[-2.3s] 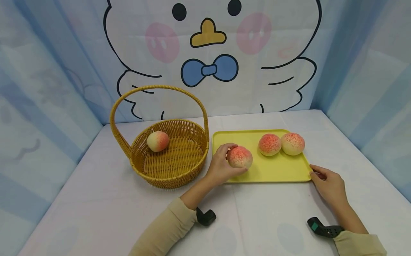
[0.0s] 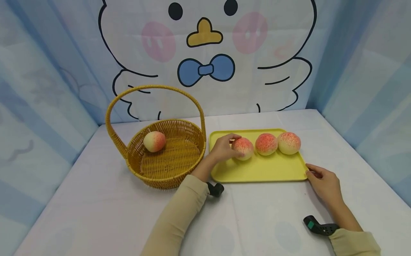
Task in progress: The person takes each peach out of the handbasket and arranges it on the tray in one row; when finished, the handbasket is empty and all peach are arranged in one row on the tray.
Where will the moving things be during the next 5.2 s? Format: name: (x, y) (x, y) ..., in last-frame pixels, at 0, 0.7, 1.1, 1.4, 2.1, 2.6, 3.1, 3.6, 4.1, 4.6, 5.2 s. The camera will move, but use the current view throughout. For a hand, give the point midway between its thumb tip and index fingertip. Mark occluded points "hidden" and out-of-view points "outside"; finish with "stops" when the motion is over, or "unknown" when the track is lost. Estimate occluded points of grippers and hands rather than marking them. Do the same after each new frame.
left hand: (243, 146) (245, 142) (246, 141) (246, 140) (228, 133) (198, 120) (174, 113) (165, 121) (162, 131) (161, 134) (162, 140)

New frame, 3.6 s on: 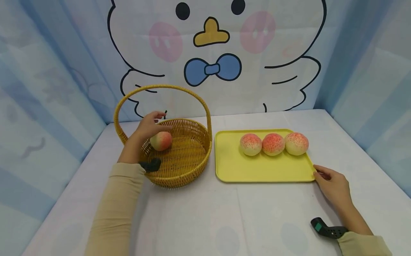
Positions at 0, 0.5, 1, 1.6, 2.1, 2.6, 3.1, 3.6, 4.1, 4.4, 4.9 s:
pink and cream peach: (161, 141) (161, 141) (161, 141) (161, 142) (163, 142) (176, 132) (185, 134) (203, 139) (225, 150) (233, 159) (232, 164)
left hand: (171, 121) (168, 130) (167, 134) (168, 139) (168, 138) (180, 131) (190, 132) (206, 136) (228, 148) (236, 155) (235, 160)

